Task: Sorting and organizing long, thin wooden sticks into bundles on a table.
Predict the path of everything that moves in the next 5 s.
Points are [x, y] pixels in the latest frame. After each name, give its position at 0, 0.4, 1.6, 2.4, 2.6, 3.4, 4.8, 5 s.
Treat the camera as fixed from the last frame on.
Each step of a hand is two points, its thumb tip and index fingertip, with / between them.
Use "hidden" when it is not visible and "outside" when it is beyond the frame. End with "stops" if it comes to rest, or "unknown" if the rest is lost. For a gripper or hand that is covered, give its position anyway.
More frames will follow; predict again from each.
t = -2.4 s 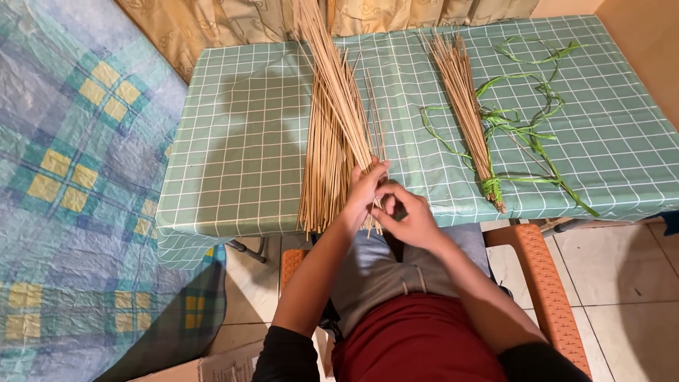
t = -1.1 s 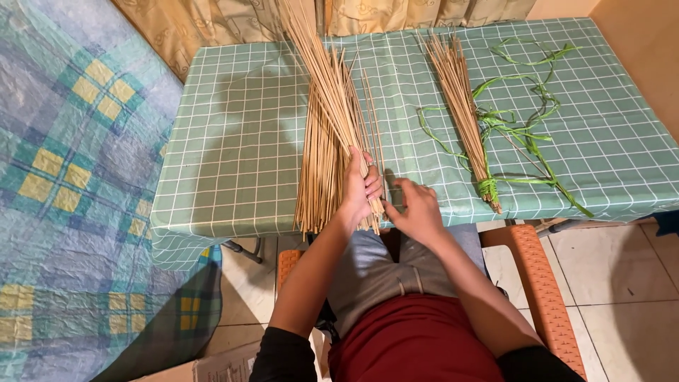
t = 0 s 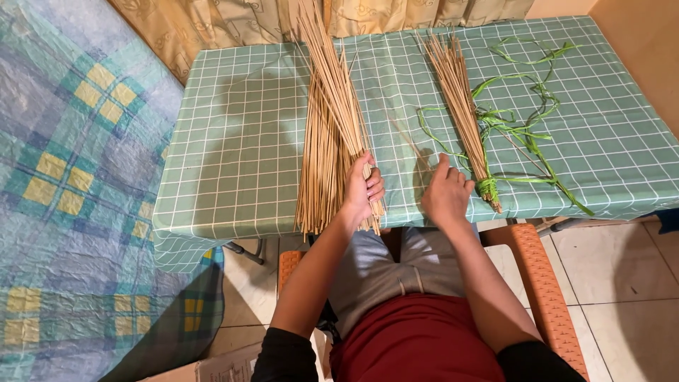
untied bundle of thin wooden sticks: [344, 111] [344, 111] [346, 124] [344, 125] [349, 123] [347, 124] [356, 120] [348, 116]
thin wooden stick: [408, 138] [417, 102] hidden hidden hidden hidden hidden hidden
left hand: [366, 154]/[372, 165] [369, 156]/[373, 165] [369, 148]/[373, 182] [368, 149]/[372, 182] [370, 151]/[373, 185] [371, 149]/[372, 179] [385, 160]/[382, 174] [379, 162]/[375, 174]
right hand: [435, 191]/[442, 158] [437, 186]/[446, 146] [388, 251]/[380, 182] [377, 233]/[378, 189] [376, 224]/[381, 186] [394, 198]/[393, 186] [390, 201]/[387, 176] [381, 206]/[386, 176]

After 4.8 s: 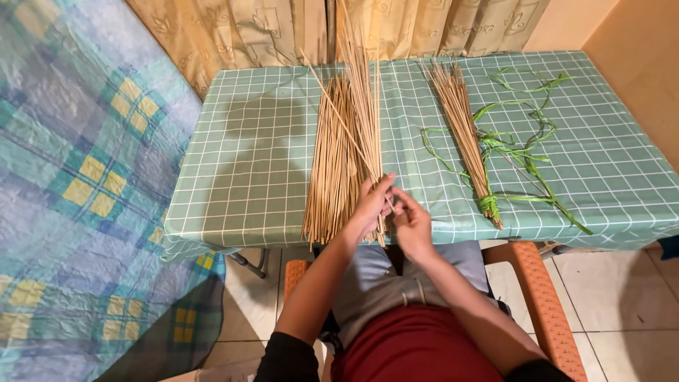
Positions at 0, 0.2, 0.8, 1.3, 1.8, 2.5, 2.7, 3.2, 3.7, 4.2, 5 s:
untied bundle of thin wooden sticks: [366, 133] [359, 129] [360, 131] [352, 131] [351, 130] [354, 129] [354, 128] [354, 129] [355, 130] [356, 129] [359, 134]
pair of thin wooden sticks: hidden hidden hidden hidden [382, 167] [407, 154] [411, 152] [428, 146] [439, 149] [494, 137] [406, 162]
left hand: [393, 171]/[389, 184] [386, 173]/[382, 184] [378, 164]/[378, 184] [369, 162]/[374, 179] [369, 162]/[373, 179] [376, 164]/[374, 180] [377, 164]/[374, 180] [379, 166]/[374, 181] [380, 165]/[376, 180] [384, 168]/[386, 174] [388, 171]/[381, 177]
right hand: [395, 211]/[393, 187] [387, 215]/[393, 187] [381, 228]/[384, 202] [376, 237]/[386, 215] [399, 222]/[399, 213] [446, 202]/[446, 183] [456, 194]/[456, 180] [475, 187]/[476, 178] [491, 187]/[492, 181] [507, 187]/[513, 184] [409, 208]/[409, 203]

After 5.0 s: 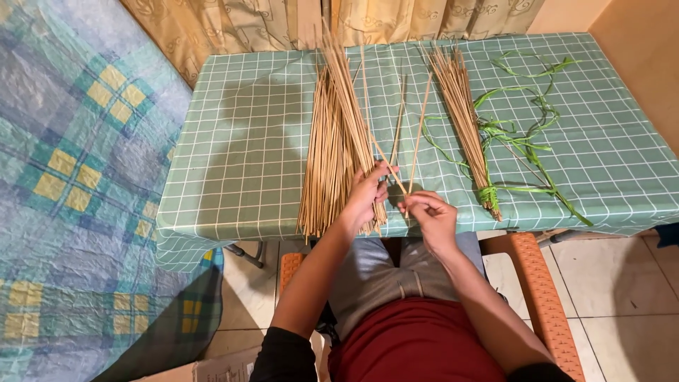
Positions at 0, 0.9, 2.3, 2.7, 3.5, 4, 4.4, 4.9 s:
slightly curved thin wooden stick: [399, 129] [399, 129] [399, 129] [376, 151] [386, 140] [362, 150] hidden hidden
right hand: [405, 203]/[406, 197] [388, 211]/[389, 192] [397, 197]/[390, 186] [403, 201]/[400, 198] [400, 198]/[403, 177] [378, 215]/[377, 196] [396, 249]/[388, 210] [384, 211]/[389, 203]

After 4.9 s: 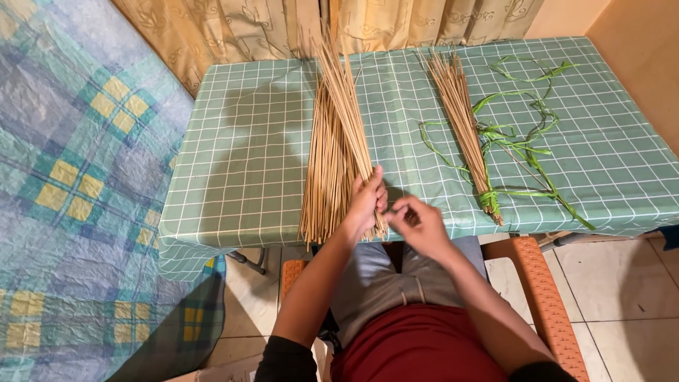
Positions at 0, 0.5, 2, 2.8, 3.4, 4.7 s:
thin wooden stick: hidden hidden [391, 157] [428, 124] [360, 146] hidden
few thin wooden sticks: hidden hidden [393, 168] [393, 180] [393, 180] [436, 153]
right hand: [386, 217]/[391, 210] [388, 232]/[387, 214] [427, 206]/[423, 211] [465, 196]/[459, 198] [384, 237]/[382, 239] [457, 187]/[455, 185]

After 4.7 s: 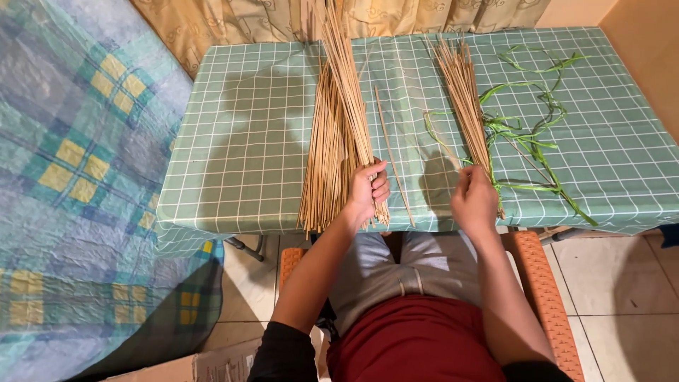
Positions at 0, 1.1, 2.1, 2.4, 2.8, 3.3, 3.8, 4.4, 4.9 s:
thin wooden stick: [392, 155] [392, 155] [392, 155] [389, 152] [419, 128] [378, 135] hidden hidden hidden
left hand: [384, 164]/[375, 174] [375, 147]/[380, 176] [376, 148]/[378, 178] [379, 145]/[374, 180] [379, 146]/[374, 181] [387, 155]/[382, 175] [388, 165]/[380, 165] [396, 164]/[384, 165] [377, 150]/[387, 164]
right hand: [462, 178]/[461, 176] [384, 244]/[398, 227] [397, 202]/[406, 195] [411, 201]/[414, 201] [430, 184]/[429, 180] [387, 198]/[389, 192] [386, 211]/[392, 213] [394, 205]/[403, 198] [401, 202]/[400, 204]

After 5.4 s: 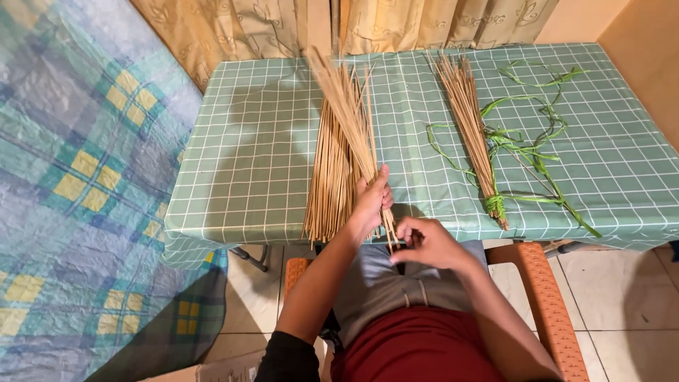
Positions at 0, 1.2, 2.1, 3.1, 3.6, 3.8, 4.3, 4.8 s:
untied bundle of thin wooden sticks: [355, 138] [360, 133] [347, 116] [353, 118] [354, 117] [350, 116] [341, 123] [348, 118]
small bunch of thin wooden sticks: hidden hidden [378, 174] [414, 145] [457, 123] [438, 129] [351, 142] hidden
left hand: [386, 163]/[380, 178] [391, 167]/[383, 178] [358, 143]/[365, 166] [367, 151]/[372, 172] [366, 153]/[370, 173] [366, 152]/[371, 171] [372, 159]/[369, 168] [378, 155]/[378, 173]
right hand: [391, 260]/[401, 239] [389, 235]/[405, 235] [394, 216]/[396, 217] [460, 193]/[457, 195] [500, 191]/[492, 190] [455, 201]/[449, 201] [376, 229]/[373, 229] [374, 230]/[385, 221]

